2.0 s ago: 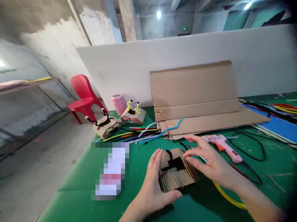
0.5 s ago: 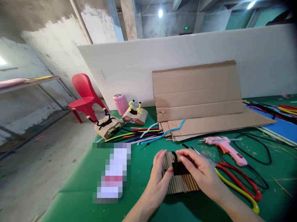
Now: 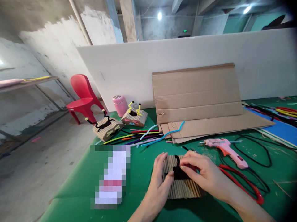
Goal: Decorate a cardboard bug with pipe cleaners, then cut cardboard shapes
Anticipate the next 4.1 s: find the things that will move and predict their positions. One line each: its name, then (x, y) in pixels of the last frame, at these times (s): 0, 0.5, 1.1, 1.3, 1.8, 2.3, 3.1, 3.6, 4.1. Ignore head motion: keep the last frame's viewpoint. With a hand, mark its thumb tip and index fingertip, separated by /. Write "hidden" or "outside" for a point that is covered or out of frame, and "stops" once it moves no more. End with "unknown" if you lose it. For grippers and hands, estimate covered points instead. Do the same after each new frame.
black pipe cleaner: (178, 161) (179, 162) (178, 161) (178, 161) (176, 161) (176, 162) (160, 165) (162, 161) (159, 166)
right hand: (183, 167)/(180, 172) (187, 163)/(187, 172) (185, 176)/(187, 185) (185, 174)/(188, 184) (206, 150)/(209, 162) (183, 172)/(178, 170) (170, 171)/(172, 175) (171, 165)/(174, 174) (171, 171)/(171, 175)

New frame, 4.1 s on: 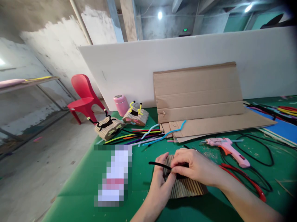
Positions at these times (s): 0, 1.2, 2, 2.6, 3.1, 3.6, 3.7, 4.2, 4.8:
left hand: (174, 170)/(169, 154) (175, 174)/(174, 165) (168, 172)/(164, 158) (171, 170)/(166, 159) (170, 170)/(165, 158) (173, 170)/(176, 169) (174, 170)/(177, 171) (176, 168)/(179, 173) (175, 169)/(179, 170)
right hand: (173, 170)/(173, 174) (191, 156)/(188, 149) (179, 170)/(179, 173) (177, 169)/(180, 174) (178, 170)/(180, 175) (189, 162)/(186, 163) (189, 163)/(185, 163) (173, 163)/(168, 160) (167, 166)/(166, 168)

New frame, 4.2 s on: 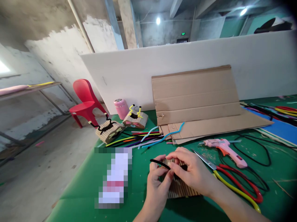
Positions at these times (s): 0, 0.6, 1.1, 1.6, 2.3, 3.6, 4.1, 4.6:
corrugated cardboard bug body: (181, 177) (181, 178) (181, 177) (181, 177) (182, 177) (184, 178) (184, 183) (184, 185)
black pipe cleaner: (161, 163) (161, 164) (179, 162) (182, 167) (182, 165) (185, 166) (185, 170) (185, 171)
left hand: (173, 170)/(177, 175) (173, 170)/(176, 172) (172, 170)/(176, 173) (170, 172)/(174, 170) (170, 175)/(172, 174) (182, 191)/(167, 165) (173, 186)/(174, 169) (173, 188)/(173, 170)
right hand: (170, 164)/(166, 162) (165, 167)/(164, 169) (178, 162)/(177, 165) (179, 170)/(177, 166) (180, 170)/(176, 168) (183, 169)/(177, 167) (179, 173)/(175, 170) (173, 169)/(174, 173)

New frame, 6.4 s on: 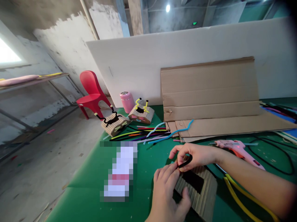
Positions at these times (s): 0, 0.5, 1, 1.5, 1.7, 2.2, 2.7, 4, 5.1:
corrugated cardboard bug body: (194, 187) (194, 187) (194, 187) (194, 186) (194, 185) (192, 179) (191, 179) (191, 179) (188, 175)
black pipe cleaner: (187, 162) (185, 160) (182, 163) (189, 163) (187, 162) (187, 162) (187, 161) (187, 159) (181, 160)
left hand: (180, 188)/(183, 172) (179, 189)/(181, 170) (179, 189)/(183, 171) (180, 188)/(181, 170) (180, 188)/(180, 169) (192, 195)/(185, 176) (192, 193)/(184, 174) (192, 193)/(184, 173) (175, 173)/(177, 167)
right hand: (182, 174)/(184, 171) (184, 174)/(181, 171) (183, 174)/(182, 170) (185, 167)/(181, 166) (192, 161)/(184, 152) (209, 207)/(188, 157) (192, 174)/(186, 171) (186, 167)/(185, 174) (187, 163)/(184, 165)

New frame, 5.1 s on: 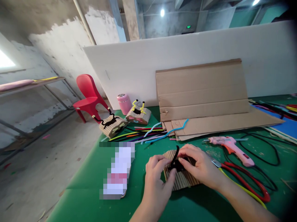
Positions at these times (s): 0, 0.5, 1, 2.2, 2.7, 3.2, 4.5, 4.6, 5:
black pipe cleaner: (175, 157) (175, 156) (174, 154) (178, 154) (181, 155) (183, 157) stops
left hand: (171, 169)/(172, 163) (172, 164)/(174, 166) (172, 167)/(174, 168) (174, 166)/(175, 168) (175, 166)/(175, 169) (175, 166)/(175, 170) (175, 160)/(178, 168) (175, 160)/(179, 169) (177, 164)/(182, 169)
right hand: (181, 159)/(178, 161) (183, 160)/(179, 160) (174, 158)/(175, 165) (177, 157)/(182, 166) (179, 158)/(179, 164) (181, 159)/(182, 164) (182, 160)/(180, 162) stops

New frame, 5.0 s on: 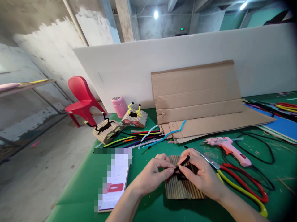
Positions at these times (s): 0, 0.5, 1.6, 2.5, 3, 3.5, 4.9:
black pipe cleaner: (184, 162) (176, 157) (182, 159) (183, 160) (184, 159) (183, 160) (182, 164)
left hand: (177, 170)/(182, 176) (177, 172)/(181, 178) (179, 175)/(180, 176) (179, 172)/(180, 175) (179, 172)/(181, 175) (167, 180)/(167, 161) (173, 174)/(177, 176)
right hand: (183, 167)/(180, 169) (177, 163)/(175, 164) (180, 165)/(178, 169) (180, 164)/(179, 167) (181, 164)/(179, 167) (182, 165)/(180, 167) (183, 176)/(179, 178)

